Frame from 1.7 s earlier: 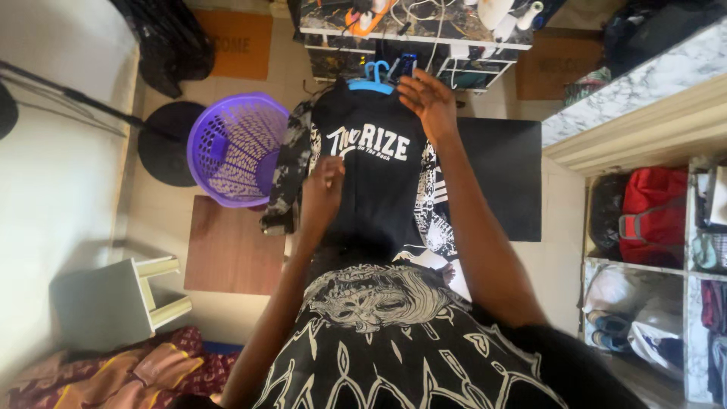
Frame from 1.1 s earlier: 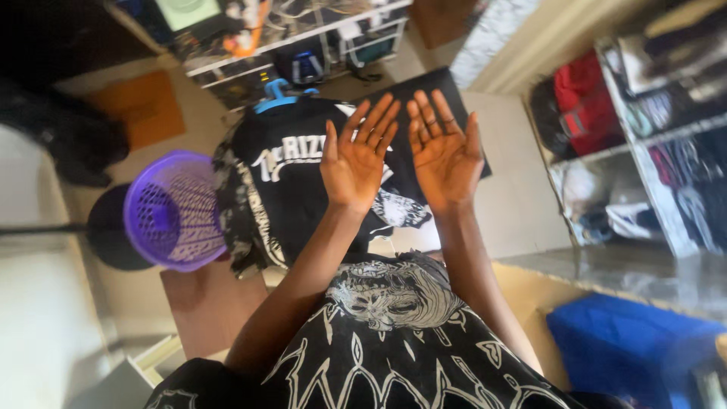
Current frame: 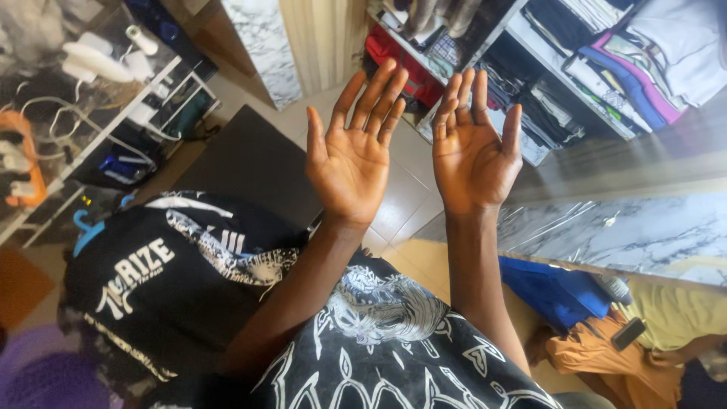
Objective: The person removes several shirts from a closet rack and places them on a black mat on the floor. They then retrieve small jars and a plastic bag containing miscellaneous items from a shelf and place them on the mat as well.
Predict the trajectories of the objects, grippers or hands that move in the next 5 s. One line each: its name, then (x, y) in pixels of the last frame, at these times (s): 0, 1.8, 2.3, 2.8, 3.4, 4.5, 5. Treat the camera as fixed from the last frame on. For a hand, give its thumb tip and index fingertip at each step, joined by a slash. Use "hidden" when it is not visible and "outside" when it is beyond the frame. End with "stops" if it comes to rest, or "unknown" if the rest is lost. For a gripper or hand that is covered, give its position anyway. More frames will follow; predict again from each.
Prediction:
brown plaid and purple checked shirts on blue hangers: (441, 17) hidden hidden hidden (478, 8) (281, 209) (251, 328)
right hand: (523, 105)/(482, 70) outside outside outside outside (194, 183)/(179, 160) outside

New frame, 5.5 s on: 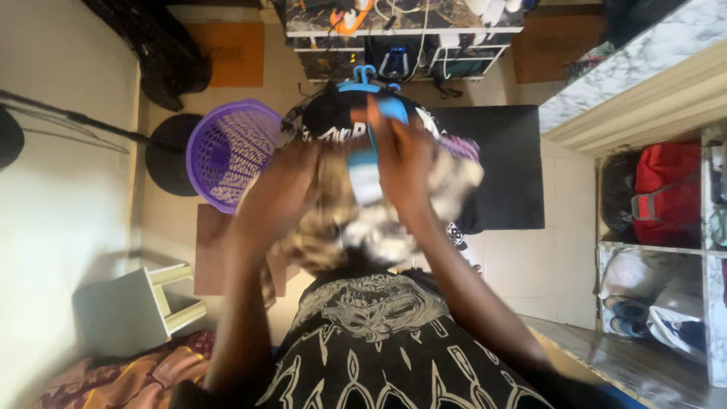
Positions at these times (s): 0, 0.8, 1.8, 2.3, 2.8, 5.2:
brown plaid and purple checked shirts on blue hangers: (352, 204) (356, 167) stops
left hand: (329, 178)/(330, 141) (339, 121)/(382, 105) (682, 221)/(710, 229) outside outside unknown
right hand: (376, 121)/(369, 110) (510, 130)/(482, 110) outside outside outside outside

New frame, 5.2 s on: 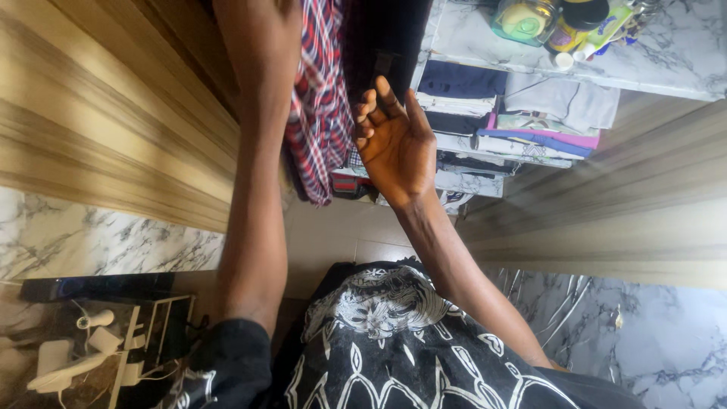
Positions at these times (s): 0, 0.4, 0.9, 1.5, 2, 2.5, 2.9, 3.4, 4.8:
red plaid and cream shirts on blue hangers: hidden (323, 149) (328, 217) (322, 372) outside outside outside outside outside
right hand: (412, 91)/(380, 83) (412, 100)/(381, 93) (398, 147)/(363, 140) (377, 316)/(337, 307) outside outside outside outside outside

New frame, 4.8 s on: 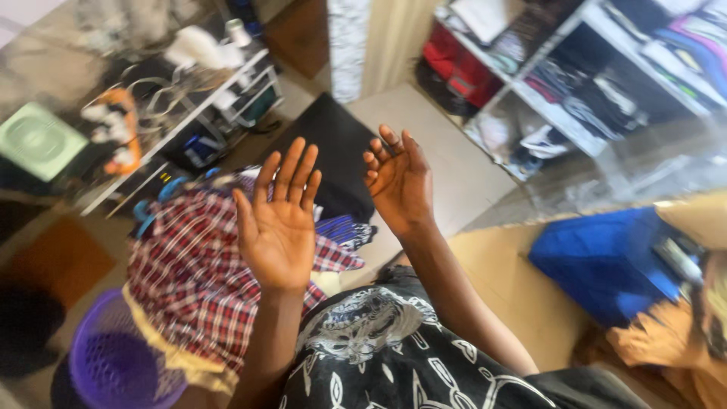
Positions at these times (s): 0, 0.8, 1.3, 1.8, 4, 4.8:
left hand: (234, 190)/(278, 153) (576, 11)/(641, 7) outside outside outside outside
right hand: (407, 132)/(384, 132) (690, 96)/(673, 76) outside outside outside outside

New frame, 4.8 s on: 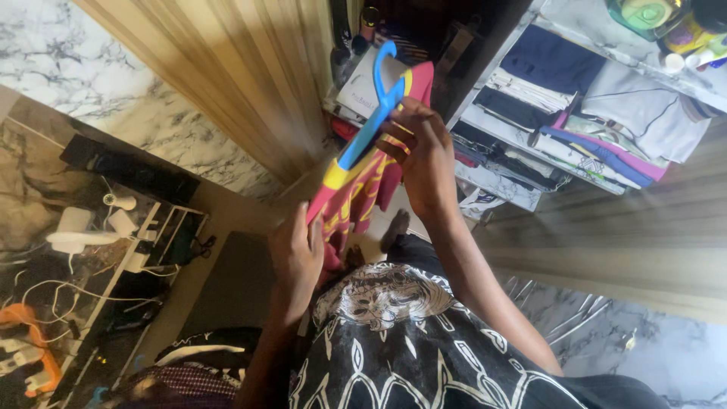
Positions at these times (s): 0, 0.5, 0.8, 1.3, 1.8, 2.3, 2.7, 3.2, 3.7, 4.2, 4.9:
maroon and yellow jersey on blue hanger: (366, 176) (373, 255) (389, 284) (386, 366) outside outside outside outside stops
left hand: (320, 217)/(308, 202) (347, 289)/(334, 265) (359, 370)/(341, 340) outside outside outside outside outside outside outside (489, 403)/(538, 384)
right hand: (418, 113)/(404, 99) (386, 210)/(399, 174) (393, 293)/(402, 246) outside/(371, 393) outside outside outside outside outside outside (652, 361)/(623, 343)

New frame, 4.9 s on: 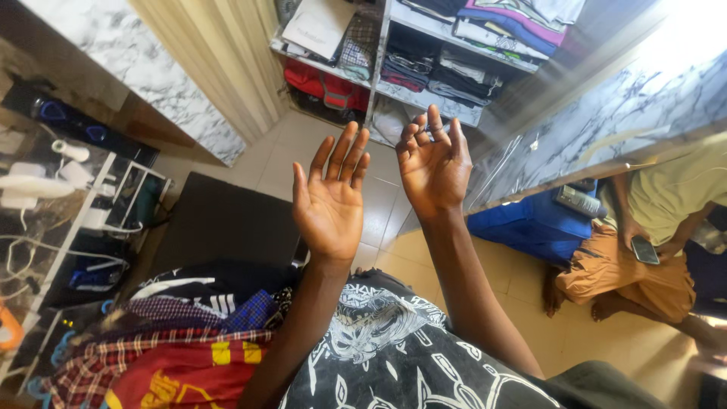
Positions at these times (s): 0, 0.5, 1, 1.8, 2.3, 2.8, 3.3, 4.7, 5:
left hand: (294, 163)/(333, 136) (415, 41)/(465, 19) outside outside outside outside outside outside outside
right hand: (458, 120)/(433, 110) (571, 50)/(544, 32) outside outside outside outside outside outside outside

